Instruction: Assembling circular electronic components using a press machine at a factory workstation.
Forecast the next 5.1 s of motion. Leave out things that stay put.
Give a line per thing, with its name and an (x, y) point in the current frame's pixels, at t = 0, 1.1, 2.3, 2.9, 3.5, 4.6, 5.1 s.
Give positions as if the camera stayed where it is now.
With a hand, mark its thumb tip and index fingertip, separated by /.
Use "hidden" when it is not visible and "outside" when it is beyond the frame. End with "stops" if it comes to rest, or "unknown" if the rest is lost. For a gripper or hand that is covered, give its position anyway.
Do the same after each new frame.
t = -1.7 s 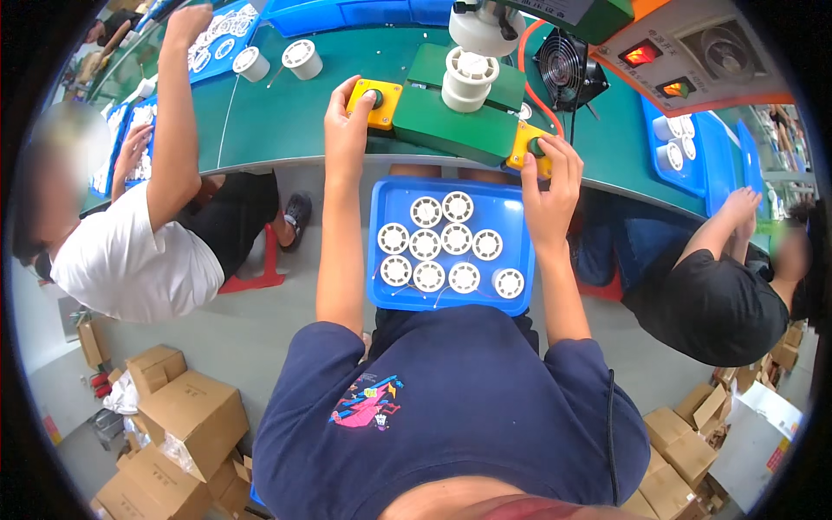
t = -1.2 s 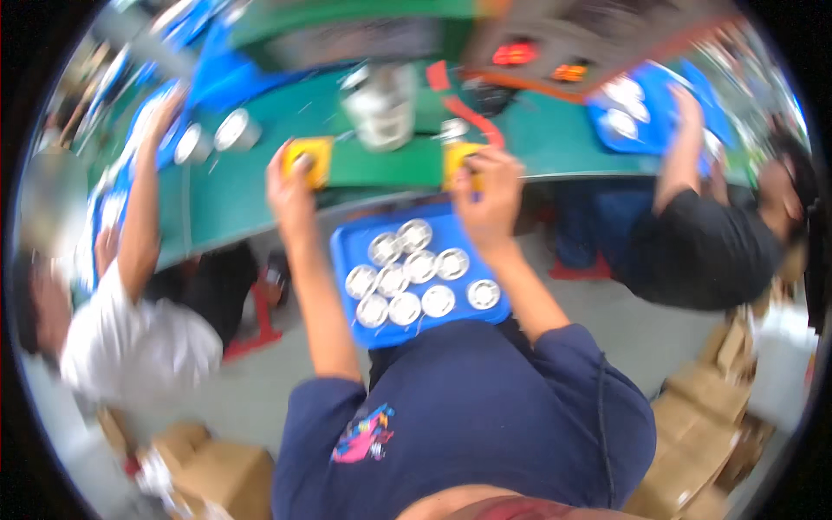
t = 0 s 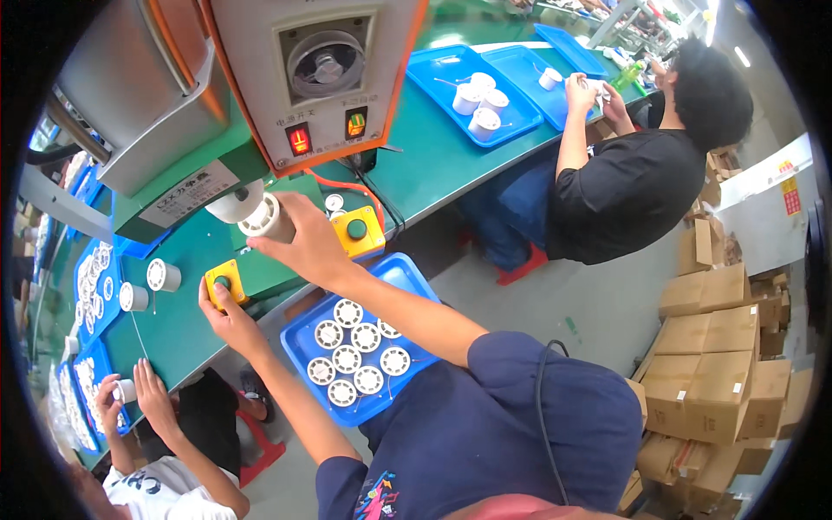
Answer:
white cylindrical component with wire: (265, 217) (493, 140) (482, 124) stops
white cylindrical component with wire: (162, 276) (162, 276) (167, 278) (262, 336) (278, 241) (265, 219) (264, 215)
left hand: (214, 285)/(205, 278) (209, 282)/(200, 274) (183, 266)/(148, 282) (295, 333)/(228, 326) (297, 251)/(256, 216) (283, 242)/(246, 219) (218, 278)/(209, 274)
right hand: (255, 242)/(269, 199) (475, 142)/(505, 133) (467, 204)/(483, 188) (287, 364)/(264, 289) (277, 267)/(272, 208) (258, 227)/(262, 197) (255, 226)/(260, 194)

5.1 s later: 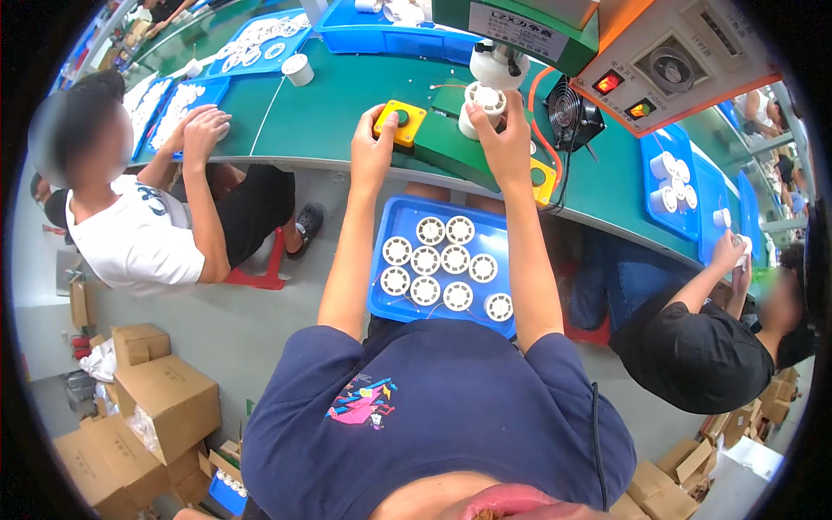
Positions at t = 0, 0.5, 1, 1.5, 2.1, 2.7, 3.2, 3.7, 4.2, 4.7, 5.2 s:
white cylindrical component with wire: (485, 105) (485, 107) (485, 107) (485, 107) (487, 106) (483, 101) (591, 205) (669, 202) hidden hidden hidden
white cylindrical component with wire: hidden hidden hidden (302, 105) (302, 105) (302, 105) (302, 105) (302, 105) (326, 111) (479, 98) (489, 105)
left hand: (393, 114)/(384, 107) (400, 113)/(395, 104) (398, 116)/(393, 105) (399, 114)/(387, 108) (400, 113)/(390, 108) (396, 114)/(384, 108) (308, 128)/(274, 129) (318, 111)/(284, 106) (352, 115)/(305, 97) (481, 122)/(469, 69) (489, 123)/(481, 80)
right hand: (471, 105)/(490, 90) (534, 162)/(558, 150) (533, 183)/(536, 179) (508, 151)/(524, 143) (470, 110)/(488, 84) (458, 107)/(477, 78) (586, 194)/(612, 187) (658, 191)/(676, 198) (647, 205)/(660, 206) (463, 129)/(494, 95) (471, 114)/(495, 92)

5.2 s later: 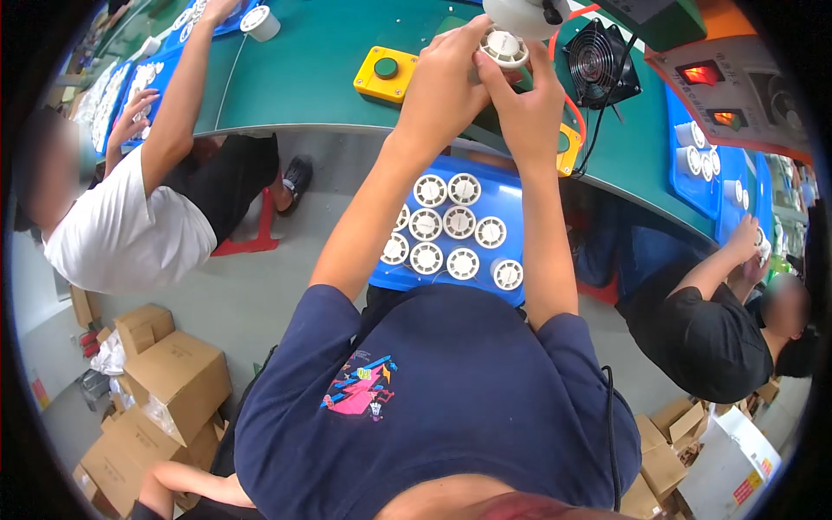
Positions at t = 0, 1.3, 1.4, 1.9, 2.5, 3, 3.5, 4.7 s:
white cylindrical component with wire: (502, 51) (497, 56) (497, 56) (496, 50) (479, 47) (550, 129) (692, 193) (691, 177)
left hand: (501, 71)/(491, 20) (387, 52)/(381, 42) (384, 53)/(379, 43) (382, 53)/(376, 41) (361, 58)/(360, 46) (368, 58)/(368, 44) (365, 56)/(367, 42) unknown
right hand: (479, 61)/(509, 34) (562, 127)/(574, 124) (556, 125)/(569, 121) (469, 63)/(523, 36) (444, 60)/(490, 33) (501, 137)/(560, 110) (684, 177)/(704, 195) (631, 191)/(646, 191)

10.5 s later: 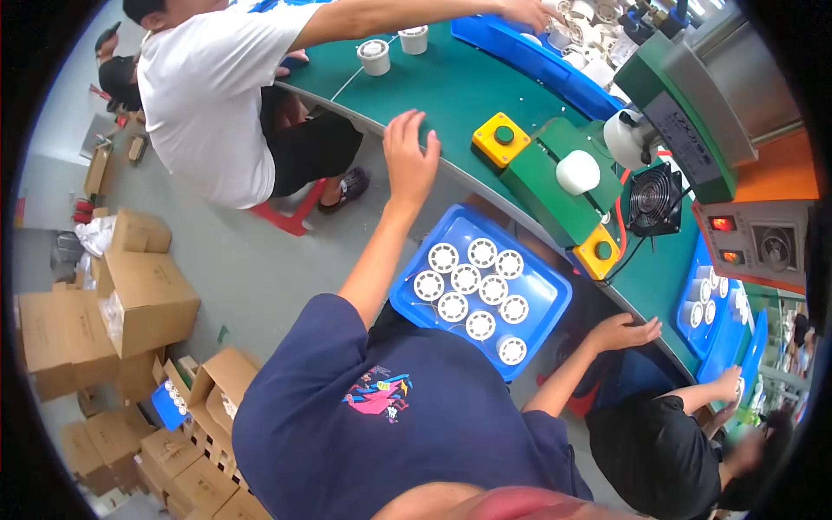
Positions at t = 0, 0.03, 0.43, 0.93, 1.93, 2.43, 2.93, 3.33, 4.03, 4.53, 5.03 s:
white cylindrical component with wire: (373, 56) (373, 56) (373, 56) (386, 82) (529, 246) (587, 191) (587, 168) (589, 166) (584, 162) (577, 167) (577, 167)
left hand: (434, 135)/(423, 116) (430, 133)/(418, 114) (395, 70)/(346, 60) (404, 94)/(365, 70) (512, 270)/(528, 217) (561, 211)/(588, 166) (575, 181)/(585, 136) (567, 178)/(585, 137) (497, 131)/(494, 112) (478, 128)/(482, 108) (476, 125)/(478, 109)
right hand: (636, 318)/(657, 317) (636, 316)/(657, 315) (635, 317)/(658, 316) (633, 327)/(645, 320) (498, 253)/(542, 222) (560, 194)/(599, 173) (567, 166)/(597, 148) (574, 157)/(590, 147) (570, 157)/(594, 134) (583, 247)/(593, 247) (586, 245)/(588, 249)

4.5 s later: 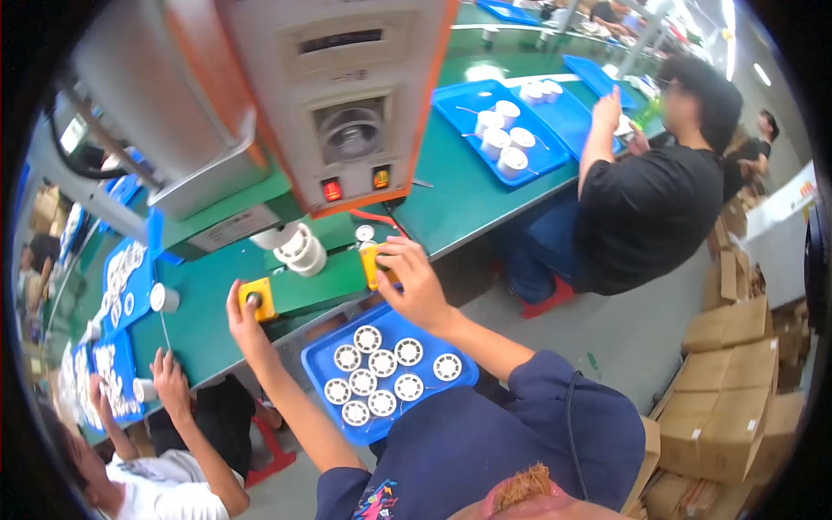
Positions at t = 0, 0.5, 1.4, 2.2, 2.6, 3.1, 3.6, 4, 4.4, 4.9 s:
white cylindrical component with wire: (299, 248) (299, 248) (298, 248) (291, 233) (455, 258) (523, 163) (519, 159) hidden hidden hidden
left hand: (249, 297)/(238, 280) (244, 299)/(236, 286) (249, 293)/(239, 281) (246, 289)/(235, 278) (248, 295)/(237, 281) (246, 291)/(238, 278) (244, 288)/(234, 277) (256, 284)/(245, 274) (203, 300)/(181, 316) (170, 298)/(156, 297)
right hand: (380, 271)/(384, 261) (381, 265)/(385, 265) (283, 267)/(279, 222) (274, 248)/(280, 197) (440, 263)/(463, 228) (508, 163)/(539, 159) (500, 168)/(531, 152) (468, 206)/(476, 192) (463, 210)/(460, 202) (455, 221)/(451, 216)

